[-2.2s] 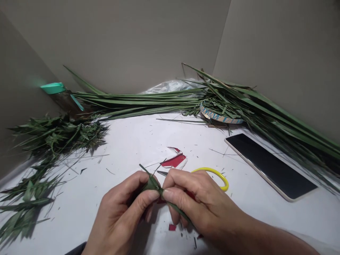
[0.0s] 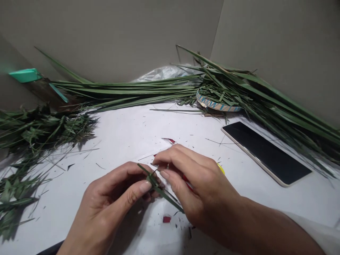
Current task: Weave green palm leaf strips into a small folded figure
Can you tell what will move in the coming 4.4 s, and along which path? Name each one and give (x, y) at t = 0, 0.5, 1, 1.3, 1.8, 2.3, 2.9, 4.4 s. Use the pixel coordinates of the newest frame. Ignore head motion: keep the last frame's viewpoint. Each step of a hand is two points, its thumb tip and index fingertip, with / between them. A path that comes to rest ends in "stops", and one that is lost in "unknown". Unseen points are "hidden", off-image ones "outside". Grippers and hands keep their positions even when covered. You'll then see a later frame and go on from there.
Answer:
folded green palm leaf figure: (152, 183) (148, 182) (146, 194) (141, 199) (144, 202) (142, 207) (143, 194) (156, 184)
left hand: (153, 181)/(155, 179) (147, 184)/(148, 180) (135, 188)/(138, 186) (142, 186)/(146, 188) (147, 185)/(148, 184) (145, 192)/(151, 201) (144, 179)/(149, 184) (155, 177)/(161, 178)
right hand: (166, 169)/(155, 174) (161, 177)/(156, 183) (162, 186)/(154, 200) (162, 183)/(157, 198) (164, 176)/(160, 188) (165, 176)/(160, 193) (161, 179)/(157, 190) (166, 165)/(159, 170)

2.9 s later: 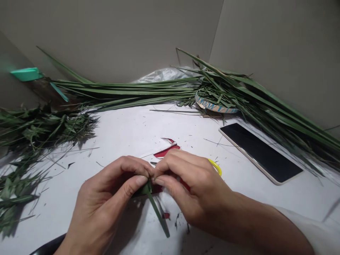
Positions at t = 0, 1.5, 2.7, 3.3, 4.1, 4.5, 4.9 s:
folded green palm leaf figure: (144, 190) (157, 180) (153, 184) (144, 218) (133, 200) (128, 191) (123, 192)
left hand: (145, 175)/(150, 180) (156, 174)/(161, 175) (159, 183)/(154, 180) (163, 192)/(168, 193) (152, 171)/(159, 173) (148, 165)/(150, 172) (143, 159)/(145, 173)
right hand: (162, 176)/(157, 186) (166, 162)/(160, 166) (158, 170)/(158, 183) (153, 182)/(151, 192) (177, 140)/(168, 143) (194, 157)/(198, 165) (197, 173)/(200, 178)

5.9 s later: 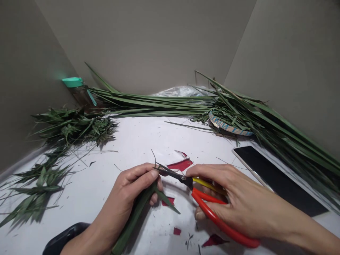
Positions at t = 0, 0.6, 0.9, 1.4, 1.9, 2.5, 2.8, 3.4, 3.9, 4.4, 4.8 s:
folded green palm leaf figure: (141, 202) (144, 204) (143, 204) (143, 204) (147, 205) (154, 201) (158, 203) (166, 188) (166, 188) (164, 195) (171, 190)
scissors with red and yellow handles: (195, 187) (196, 188) (196, 187) (196, 186) (199, 170) (197, 175) stops
left hand: (162, 169)/(161, 184) (165, 174)/(163, 190) (165, 174)/(163, 191) (166, 173)/(164, 187) (168, 173)/(169, 162) (170, 178)/(171, 176) (173, 183)/(176, 182) (177, 187)/(177, 204) (177, 187)/(173, 204) (176, 180)/(183, 197) (181, 190)/(180, 214)
right hand: (196, 199)/(183, 176) (194, 194)/(181, 183) (192, 194)/(181, 181) (192, 193)/(185, 194) (197, 172)/(193, 171) (201, 178)/(201, 181) (191, 184)/(183, 181) (181, 195)/(181, 209) (180, 200)/(180, 219) (194, 178)/(194, 188) (189, 185)/(188, 190)

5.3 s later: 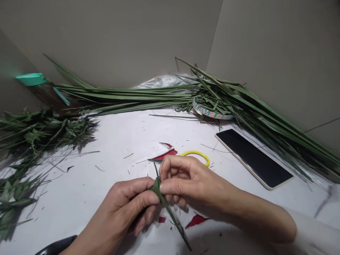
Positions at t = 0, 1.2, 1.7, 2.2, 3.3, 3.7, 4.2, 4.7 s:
folded green palm leaf figure: (155, 190) (144, 188) (146, 184) (161, 134) (137, 181) (125, 177) (109, 167) (99, 164)
left hand: (163, 188)/(161, 214) (155, 175)/(156, 197) (161, 187)/(162, 172) (110, 142)/(122, 137) (155, 186)/(158, 175) (146, 178)/(147, 176) (128, 163)/(128, 161) (114, 166)/(113, 158)
right hand: (155, 190)/(165, 186) (167, 176)/(151, 169) (172, 179)/(153, 172) (180, 146)/(181, 141) (157, 171)/(151, 209) (171, 168)/(171, 183) (199, 173)/(191, 174) (185, 173)/(169, 155)

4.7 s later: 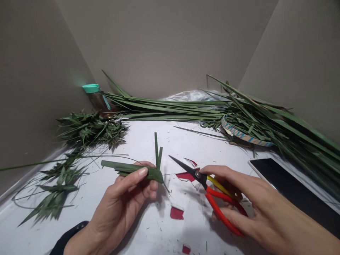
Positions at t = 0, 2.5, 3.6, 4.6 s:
folded green palm leaf figure: (137, 170) (143, 177) (148, 169) (148, 170)
scissors with red and yellow handles: (207, 184) hidden (209, 204) (214, 229)
left hand: (148, 175)/(149, 167) (153, 183)/(154, 174) (157, 183)/(159, 162) (154, 179)/(154, 161)

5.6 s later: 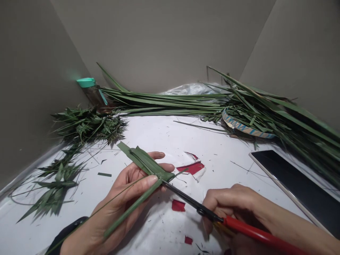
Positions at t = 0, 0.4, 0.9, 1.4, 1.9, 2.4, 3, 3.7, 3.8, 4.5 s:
folded green palm leaf figure: (149, 164) (149, 164) (150, 164) (151, 165) (150, 164) (149, 163) (148, 161) (140, 158) (140, 160) (135, 149)
scissors with red and yellow handles: (218, 220) (218, 219) (218, 218) (218, 218) (218, 217) (218, 216) (222, 182) (210, 163) (211, 162) (211, 161)
left hand: (160, 174)/(158, 156) (161, 174)/(158, 157) (164, 174)/(163, 159) (159, 177)/(161, 163) (166, 175)/(167, 161) (163, 175)/(166, 161) (164, 171)/(161, 159) (163, 166)/(161, 158) (164, 169)/(162, 160) (153, 158)/(153, 155)
right hand: (222, 241)/(212, 242) (220, 239)/(210, 239) (220, 243)/(214, 240) (213, 246)/(211, 238) (210, 239)/(208, 237) (203, 234)/(206, 239) (208, 189)/(215, 197) (216, 168)/(212, 162) (216, 167)/(212, 161) (216, 163)/(214, 163)

